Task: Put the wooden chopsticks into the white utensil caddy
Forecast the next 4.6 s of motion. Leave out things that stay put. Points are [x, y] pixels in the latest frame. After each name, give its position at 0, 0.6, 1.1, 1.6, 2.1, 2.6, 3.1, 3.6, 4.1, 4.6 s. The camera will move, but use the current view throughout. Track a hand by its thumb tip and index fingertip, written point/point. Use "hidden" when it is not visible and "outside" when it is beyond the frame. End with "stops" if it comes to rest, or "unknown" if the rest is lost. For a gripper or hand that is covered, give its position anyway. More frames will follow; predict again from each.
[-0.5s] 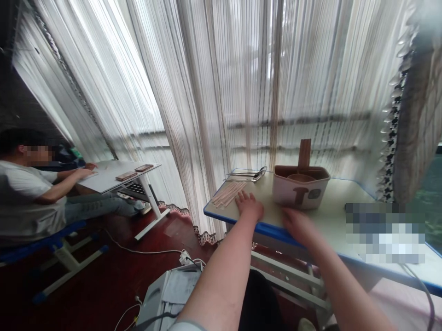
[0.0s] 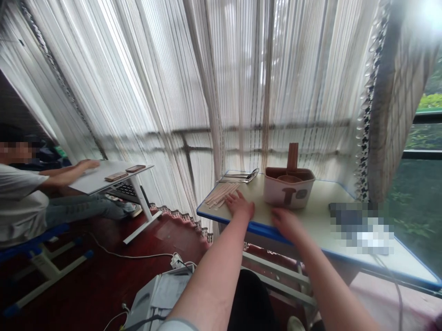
light wooden chopsticks: hidden hidden hidden [251, 184] [278, 154] [282, 172] [280, 172] [282, 169] stops
left hand: [252, 202]/[235, 192] [241, 200]/[241, 200] [242, 199]/[244, 199] [250, 186]/[251, 183] [278, 156]/[276, 155] [280, 169]/[279, 168] [278, 168]/[278, 168] [281, 172]/[282, 171] stops
right hand: [274, 217]/[272, 211] [275, 217]/[272, 212] [276, 217]/[272, 212] [277, 215]/[273, 211] [296, 167]/[294, 162] [293, 178]/[288, 175] [293, 179]/[288, 176] [295, 179]/[292, 177] stops

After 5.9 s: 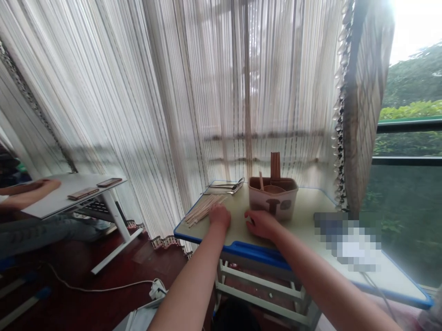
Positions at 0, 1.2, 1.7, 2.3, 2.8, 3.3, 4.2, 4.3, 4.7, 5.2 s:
light wooden chopsticks: hidden [230, 176] [269, 164] [290, 183] [279, 172] [281, 167] [266, 186] [267, 185] [266, 185] hidden
left hand: [225, 209]/[223, 206] [232, 187]/[232, 179] [271, 171]/[268, 164] [288, 187]/[287, 189] [260, 180]/[259, 181] [260, 186]/[261, 187] [264, 189]/[268, 184] [265, 189]/[268, 183] [255, 189]/[244, 177] [222, 209]/[219, 202]
right hand: [249, 221]/[246, 217] [273, 198]/[275, 190] [278, 192]/[278, 183] [297, 189]/[297, 183] [288, 189]/[285, 183] [279, 188]/[276, 186] [274, 190]/[273, 191] [274, 191]/[273, 192] [279, 192]/[276, 185] [245, 224]/[239, 220]

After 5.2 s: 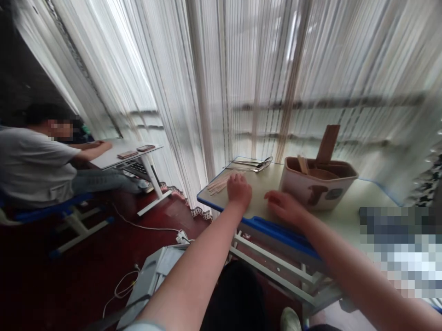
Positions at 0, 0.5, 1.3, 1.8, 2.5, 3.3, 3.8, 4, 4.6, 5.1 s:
light wooden chopsticks: hidden hidden [252, 173] [281, 183] [318, 178] [308, 164] [309, 166] [306, 165] hidden hidden
left hand: [246, 186]/[243, 179] [240, 187]/[239, 185] [244, 179]/[246, 180] [261, 189]/[263, 189] [266, 192]/[269, 185] [299, 179]/[302, 166] [300, 180]/[306, 166] [296, 178]/[297, 164] [242, 184]/[243, 179] [237, 185]/[237, 184]
right hand: [271, 205]/[264, 200] [270, 207]/[266, 205] [274, 196]/[272, 197] [283, 186]/[282, 195] [316, 181]/[310, 179] [320, 172]/[314, 169] [315, 175]/[311, 173] [314, 176]/[314, 171] [276, 199]/[272, 192] [266, 204]/[263, 198]

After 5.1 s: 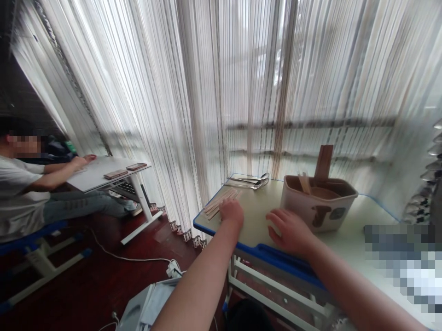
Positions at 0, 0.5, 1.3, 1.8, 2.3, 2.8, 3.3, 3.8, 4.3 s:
light wooden chopsticks: [230, 200] [245, 198] [254, 198] [255, 196] [253, 194] [278, 201] [288, 202] [379, 164] [308, 178]
left hand: [236, 205]/[236, 203] [242, 201]/[244, 200] [256, 205]/[253, 197] [257, 204]/[256, 201] [254, 198]/[243, 194] [261, 205]/[262, 200] [265, 212]/[265, 209] [266, 209]/[258, 209] [266, 208]/[254, 212]
right hand: [271, 226]/[266, 219] [268, 226]/[266, 225] [263, 223]/[262, 213] [264, 222]/[266, 228] [276, 210]/[273, 209] [297, 208]/[293, 197] [288, 203]/[283, 198] [375, 162]/[361, 163] [312, 185]/[316, 189]

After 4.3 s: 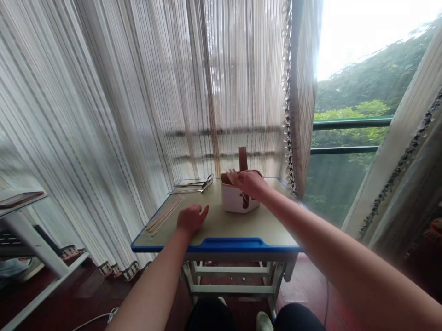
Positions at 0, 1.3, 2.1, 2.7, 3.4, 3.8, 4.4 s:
light wooden chopsticks: hidden hidden [186, 213] [200, 208] [218, 202] [234, 197] [253, 163]
left hand: [208, 208]/[200, 215] [183, 210]/[178, 210] [187, 211]/[185, 213] [192, 209]/[192, 209] [204, 210]/[201, 208] [208, 210]/[208, 206] [234, 174]/[233, 173]
right hand: [235, 180]/[239, 182] [209, 217]/[205, 210] [209, 217]/[206, 216] [209, 214]/[207, 214] [234, 197]/[229, 200] [231, 198]/[230, 196] [250, 160]/[253, 168]

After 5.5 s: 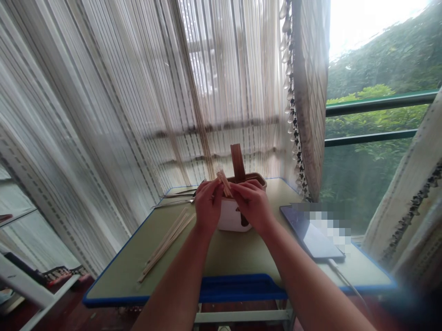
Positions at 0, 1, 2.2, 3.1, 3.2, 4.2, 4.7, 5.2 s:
light wooden chopsticks: [170, 243] [170, 243] [176, 223] [201, 235] [202, 234] [211, 230] [258, 168] [229, 177]
left hand: [222, 187]/[223, 181] [192, 210]/[188, 200] [166, 238]/[169, 236] [188, 250]/[191, 248] [189, 250]/[190, 252] [191, 255]/[196, 254] [225, 201]/[223, 189] [225, 198]/[221, 180]
right hand: [234, 191]/[228, 185] [234, 203]/[231, 193] [198, 241]/[198, 237] [209, 228]/[211, 234] [212, 226]/[213, 232] [215, 230]/[218, 235] [262, 162]/[258, 162] [234, 184]/[233, 186]

